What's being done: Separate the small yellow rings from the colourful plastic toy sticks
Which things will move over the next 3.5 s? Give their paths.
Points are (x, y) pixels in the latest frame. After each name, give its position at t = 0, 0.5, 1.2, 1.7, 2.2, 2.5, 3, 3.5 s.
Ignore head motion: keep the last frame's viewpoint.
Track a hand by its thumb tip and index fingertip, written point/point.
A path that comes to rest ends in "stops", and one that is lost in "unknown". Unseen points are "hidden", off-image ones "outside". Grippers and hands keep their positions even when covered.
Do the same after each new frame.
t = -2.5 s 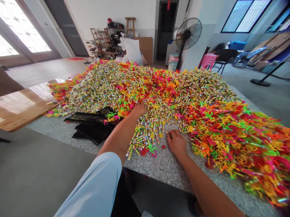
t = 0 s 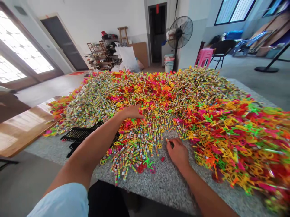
patterned toy stick: (169, 142) (171, 141) (178, 149) (178, 149) (178, 150) (180, 156) (177, 169) (179, 173)
green plastic topper: (149, 163) (149, 163) (149, 163) hidden hidden hidden (157, 152) (169, 161)
handful of colourful plastic toppers: (131, 121) (136, 134) (140, 142) (149, 137) (147, 142) stops
left hand: (144, 118)/(141, 105) (152, 139)/(152, 127) (153, 154)/(148, 137) (157, 143)/(159, 136) (157, 166)/(154, 154) (155, 166)/(155, 160) (157, 163)/(155, 145) (170, 167)/(168, 152)
right hand: (170, 142)/(170, 142) (170, 141)/(171, 141) (178, 150)/(179, 150) (178, 150)/(179, 150) (179, 151)/(180, 150) (180, 157)/(180, 156) (178, 173)/(177, 166) (179, 176)/(178, 170)

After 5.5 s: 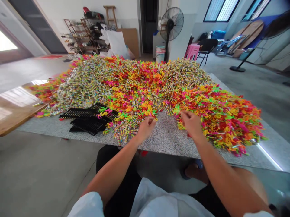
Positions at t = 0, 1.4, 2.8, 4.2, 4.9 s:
yellow plastic ring topper: (152, 119) (143, 115) (151, 120) hidden hidden
patterned toy stick: hidden (159, 117) (157, 123) hidden hidden
left hand: (156, 120)/(155, 120) (146, 116)/(144, 116) (153, 118)/(152, 122) (152, 119)/(153, 115) (143, 114)/(141, 114)
right hand: (182, 112)/(181, 111) (157, 118)/(158, 120) (157, 124)/(156, 122) (204, 89)/(204, 87) (158, 113)/(157, 113)

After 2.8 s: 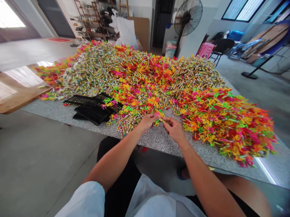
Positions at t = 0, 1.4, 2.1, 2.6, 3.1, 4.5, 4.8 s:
pink plastic topper: hidden hidden (145, 109) (149, 111) (150, 111) (154, 112) (154, 112)
left hand: (161, 116)/(159, 119) (158, 116)/(160, 112) (149, 110)/(147, 109) (156, 114)/(152, 114) (153, 110)/(152, 112) (155, 111)/(155, 113) (155, 111)/(154, 113)
right hand: (164, 123)/(163, 120) (222, 92)/(222, 89) (164, 111)/(163, 110) (160, 109)/(162, 110) unknown

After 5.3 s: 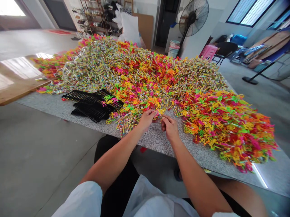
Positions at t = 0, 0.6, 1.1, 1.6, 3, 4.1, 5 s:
pink plastic topper: (157, 113) (160, 116) (190, 110) hidden hidden hidden hidden
patterned toy stick: (163, 119) (165, 120) (196, 114) hidden hidden hidden hidden
left hand: (159, 111)/(158, 113) (162, 117)/(162, 120) (163, 114)/(164, 115) (155, 110)/(158, 108) (160, 111)/(159, 112) (160, 110)/(159, 113) (161, 112)/(160, 115)
right hand: (164, 117)/(161, 115) (166, 119)/(163, 118) (198, 112)/(195, 111) (172, 113)/(169, 112) (164, 118)/(164, 116) (166, 117)/(166, 116) (164, 119)/(162, 114)

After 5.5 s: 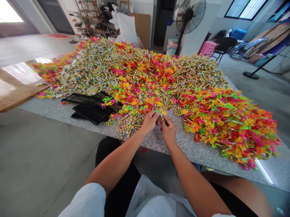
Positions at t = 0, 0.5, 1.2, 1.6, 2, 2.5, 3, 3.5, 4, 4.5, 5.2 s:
green plastic topper: (159, 112) (183, 105) hidden hidden hidden hidden hidden hidden hidden hidden hidden
patterned toy stick: (163, 118) (188, 109) hidden hidden hidden hidden hidden hidden hidden hidden hidden
patterned toy stick: hidden hidden hidden (175, 109) (182, 136) (180, 136) (180, 136) (180, 135) (180, 136) (181, 137) (172, 125)
orange plastic topper: hidden hidden hidden hidden hidden hidden hidden hidden (166, 112) (167, 118) (167, 118)
left hand: (160, 113)/(159, 117) (155, 109)/(155, 108) (161, 120)/(160, 117) (160, 121)/(160, 118) (174, 122)/(175, 118) (157, 96)/(154, 94) (161, 103)/(160, 99) (158, 106)/(161, 103) (164, 113)/(166, 111) (171, 122)/(168, 121) (169, 122)/(167, 124)
right hand: (162, 120)/(162, 115) (186, 109)/(187, 106) (157, 110)/(157, 111) (173, 109)/(173, 111) (180, 135)/(180, 135) (179, 137)/(179, 135) (180, 136)/(179, 135) (180, 136)/(178, 135) (180, 137)/(178, 135) (180, 137)/(179, 136) (175, 126)/(175, 124)

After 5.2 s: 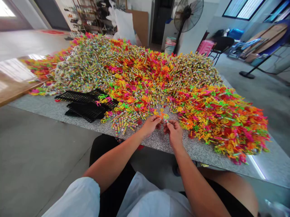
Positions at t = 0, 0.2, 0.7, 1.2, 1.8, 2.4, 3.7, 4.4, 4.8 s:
orange plastic topper: (162, 116) (163, 116) (163, 115) (162, 118) (166, 120) hidden hidden hidden hidden
yellow plastic ring topper: hidden hidden hidden hidden hidden (158, 113) (165, 113) stops
patterned toy stick: hidden hidden hidden hidden hidden (166, 107) (169, 119) stops
left hand: (163, 119)/(162, 121) (163, 119)/(163, 122) (163, 119)/(164, 121) (163, 120)/(164, 123) (168, 122)/(169, 125) (156, 113)/(155, 111) (164, 115)/(163, 115) (164, 116)/(161, 117) (165, 117)/(165, 118)
right hand: (169, 123)/(170, 121) (169, 122)/(169, 121) (169, 121)/(168, 121) (167, 122)/(165, 121) (171, 126)/(167, 126) (166, 106)/(164, 107) (169, 118)/(169, 119) stops

